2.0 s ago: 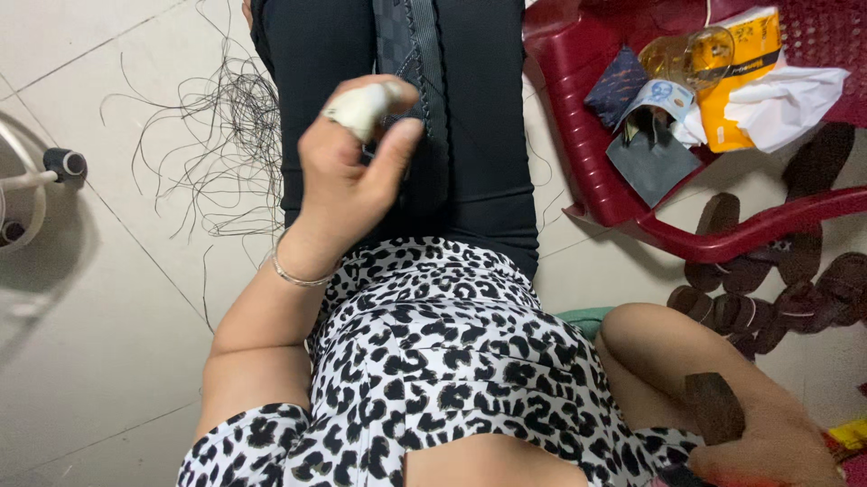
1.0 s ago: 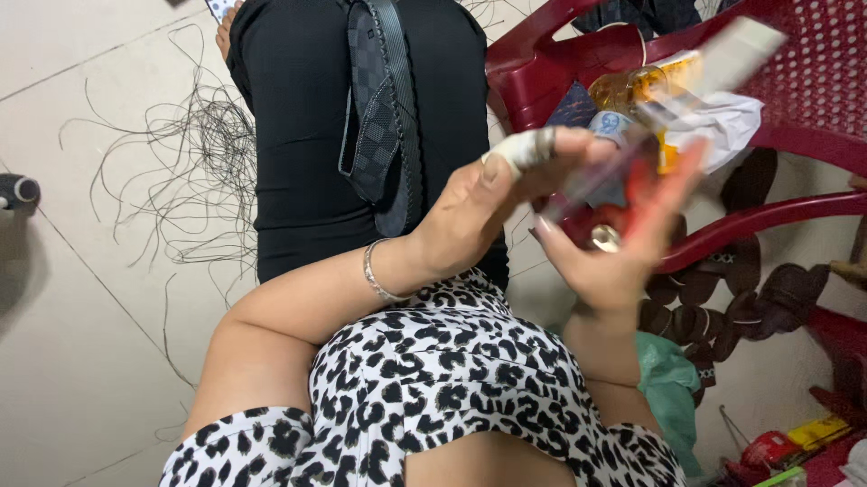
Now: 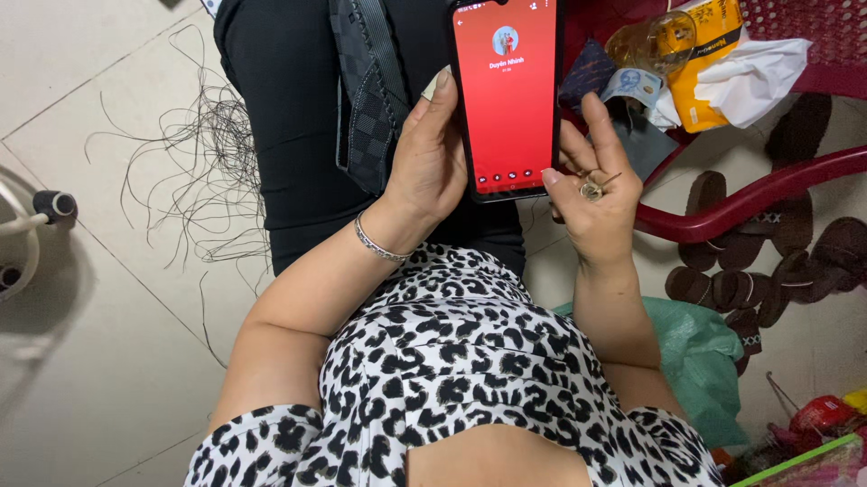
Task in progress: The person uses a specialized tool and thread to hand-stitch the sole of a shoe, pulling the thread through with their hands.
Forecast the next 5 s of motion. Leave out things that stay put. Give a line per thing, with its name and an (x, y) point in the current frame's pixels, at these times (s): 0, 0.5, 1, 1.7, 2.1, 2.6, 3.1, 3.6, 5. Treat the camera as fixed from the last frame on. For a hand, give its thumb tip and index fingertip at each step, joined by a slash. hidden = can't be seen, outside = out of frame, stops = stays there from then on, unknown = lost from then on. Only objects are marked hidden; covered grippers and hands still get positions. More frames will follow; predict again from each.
black smartphone: (507, 95) (508, 97) (506, 94) (489, 88) (498, 95) (482, 85) (500, 116) (478, 95) (484, 101)
wooden-handled stitching awl: (591, 191) (591, 188) (598, 185) (566, 222) (576, 202) (566, 205) (556, 208) (547, 210) (574, 201)
left hand: (447, 78)/(472, 68) (451, 81)/(474, 75) (447, 76)/(469, 66) (434, 71)/(457, 60) (447, 71)/(467, 67) (430, 64)/(451, 56) (458, 85)/(477, 82) (429, 75)/(454, 73) (433, 76)/(458, 79)
right hand: (547, 171)/(594, 105) (552, 166)/(580, 109) (561, 163)/(587, 111) (534, 191)/(528, 175) (549, 168)/(535, 146) (532, 184)/(516, 165) (562, 125)/(553, 91) (517, 179)/(512, 155) (541, 167)/(536, 140)

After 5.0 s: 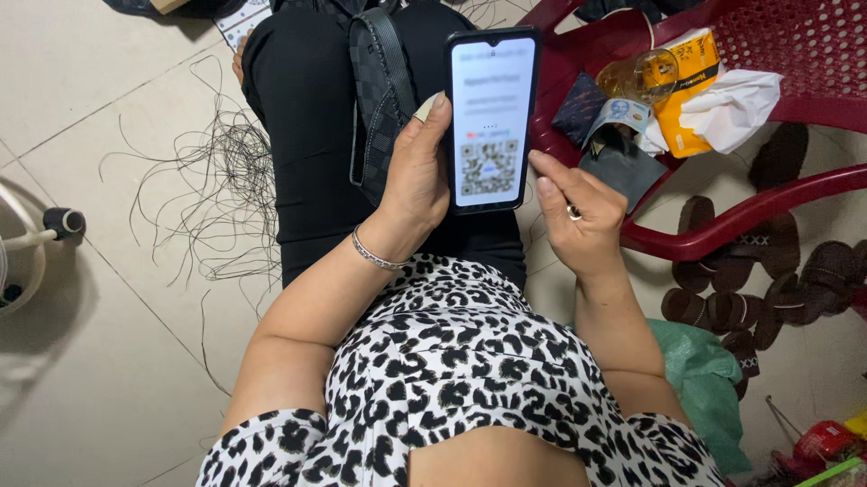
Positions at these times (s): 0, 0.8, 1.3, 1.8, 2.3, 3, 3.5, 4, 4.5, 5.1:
black smartphone: (490, 122) (491, 122) (484, 117) (480, 115) (482, 117) (481, 118) (474, 112) (494, 126) (495, 131) (496, 134)
wooden-handled stitching awl: (573, 212) (577, 200) (556, 221) (543, 239) (547, 233) hidden hidden hidden hidden hidden
left hand: (445, 100)/(466, 103) (449, 92)/(469, 101) (439, 100)/(459, 98) (435, 96)/(454, 93) (436, 98)/(460, 97) (439, 96)/(459, 96) (431, 95)/(454, 94) (457, 104)/(471, 100) (460, 109)/(474, 104) (459, 111)/(474, 104)
right hand: (542, 181)/(538, 157) (548, 163)/(537, 138) (526, 195)/(519, 174) (513, 216)/(503, 198) (518, 208)/(510, 189) (521, 176)/(508, 150) (498, 209)/(486, 190) (533, 147)/(524, 102) (513, 172)/(500, 140) (553, 142)/(544, 111)

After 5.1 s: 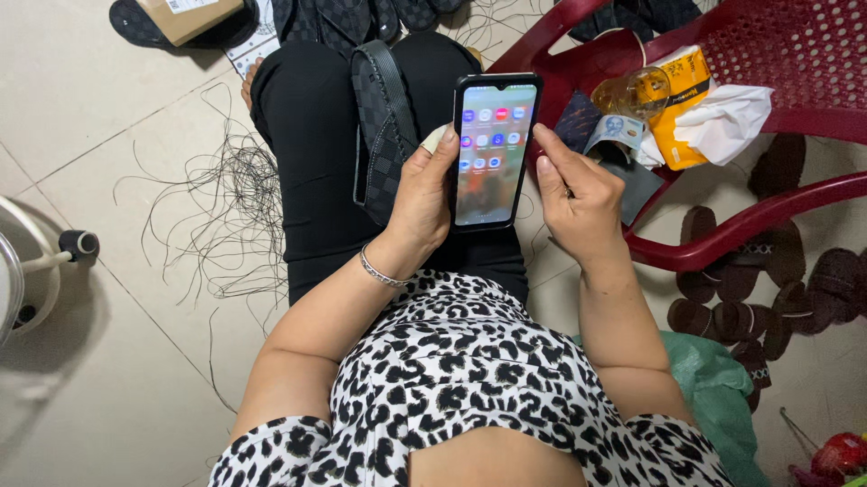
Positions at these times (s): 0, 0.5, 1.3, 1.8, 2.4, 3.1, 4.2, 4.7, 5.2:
black smartphone: (493, 152) (495, 155) (481, 138) (486, 147) (500, 156) (497, 155) stops
wooden-handled stitching awl: hidden (570, 188) (550, 219) (553, 213) (553, 176) (558, 183) (557, 173) (552, 175) (538, 179)
left hand: (457, 131)/(471, 124) (461, 129)/(475, 126) (437, 125)/(459, 121) (444, 129)/(463, 129) (461, 136)/(479, 133) stops
right hand: (546, 159)/(537, 130) (545, 154)/(534, 127) (514, 208)/(534, 157) (518, 196)/(527, 158) (514, 164)/(555, 96) (514, 170)/(548, 100) (517, 157)/(543, 103) (510, 159)/(547, 101) (492, 167)/(547, 100)

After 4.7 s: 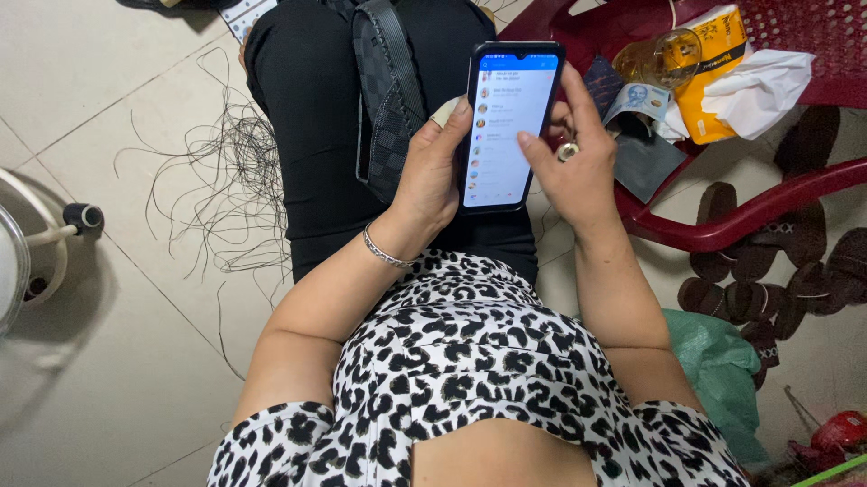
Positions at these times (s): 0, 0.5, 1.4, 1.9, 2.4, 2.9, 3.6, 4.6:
black smartphone: (509, 127) (505, 123) (519, 140) (537, 167) (744, 119) (714, 109) (721, 116) (770, 120)
wooden-handled stitching awl: (568, 150) (552, 155) (625, 109) (616, 167) (732, 183) (715, 154) (722, 161) (753, 173)
left hand: (467, 104)/(488, 106) (466, 107)/(484, 98) (480, 119)/(495, 109) (511, 144)/(522, 138) (432, 125)/(448, 115) (435, 103)/(451, 104) (540, 110)/(542, 107) (625, 113)/(620, 113)
right hand: (522, 132)/(565, 67) (502, 141)/(565, 65) (590, 77)/(574, 66) (613, 115)/(588, 123) (809, 127)/(788, 126) (778, 110)/(761, 116) (786, 118)/(776, 123) (827, 152)/(797, 157)

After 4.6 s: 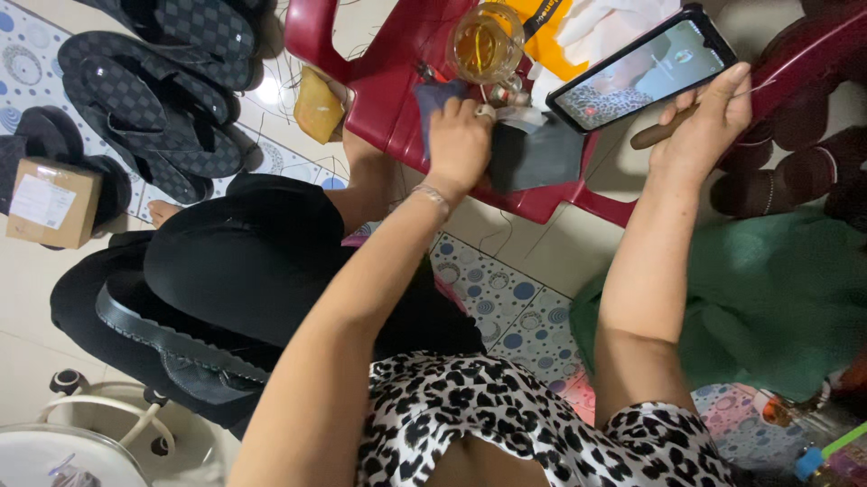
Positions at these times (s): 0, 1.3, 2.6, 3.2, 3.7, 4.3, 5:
black smartphone: (642, 70) (594, 62) (558, 86) stops
wooden-handled stitching awl: (661, 131) (615, 113) (385, 300) (195, 393) (222, 365) (220, 345) (233, 348)
black checkered flip-flop: (190, 354) (190, 354) (190, 354) (212, 350) (205, 341) (221, 318) (195, 339)
folded banknotes: (504, 116) (523, 134) hidden (435, 199) stops
left hand: (484, 124)/(482, 124) (511, 120)/(506, 119) (106, 407)/(99, 388) (231, 388)/(234, 386) (226, 389)/(229, 400) (235, 374)/(252, 388) (188, 376)/(205, 377)
right hand: (746, 69)/(713, 85) (672, 40)/(647, 47) (371, 291)/(363, 233) (204, 396)/(179, 390) (241, 368)/(203, 361) (229, 347)/(211, 340) (234, 353)/(213, 323)

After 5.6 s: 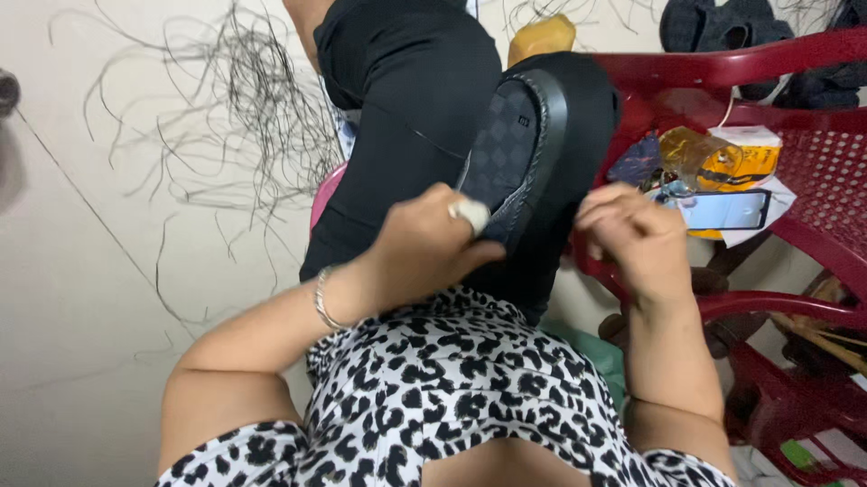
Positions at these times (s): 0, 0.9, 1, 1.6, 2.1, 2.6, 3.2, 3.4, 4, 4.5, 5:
wooden-handled stitching awl: (610, 223) (630, 219) (592, 256) (611, 217) (597, 220) hidden hidden hidden (561, 206) (545, 194) (544, 181)
black checkered flip-flop: (512, 165) (506, 169) (507, 164) (502, 166) (510, 166) (514, 168) (514, 168) (514, 168) (512, 157) (523, 147) (531, 165)
black stitching thread: (440, 149) (440, 149) (440, 149) (440, 149) (440, 149) (440, 149) (473, 73) (431, 54) (453, 135) (453, 135) (464, 193)
left hand: (505, 250)/(458, 236) (511, 232)/(512, 251) (513, 233)/(513, 251) (510, 233)/(509, 251) (524, 241)/(495, 250) (463, 243)/(431, 233) outside/(476, 30) outside (515, 228)/(460, 218) (531, 219)/(494, 218) (486, 186)/(493, 177)
right hand: (599, 227)/(586, 226) (615, 222)/(605, 226) (568, 248)/(564, 247) (587, 212)/(595, 225) (597, 190)/(599, 200) unknown

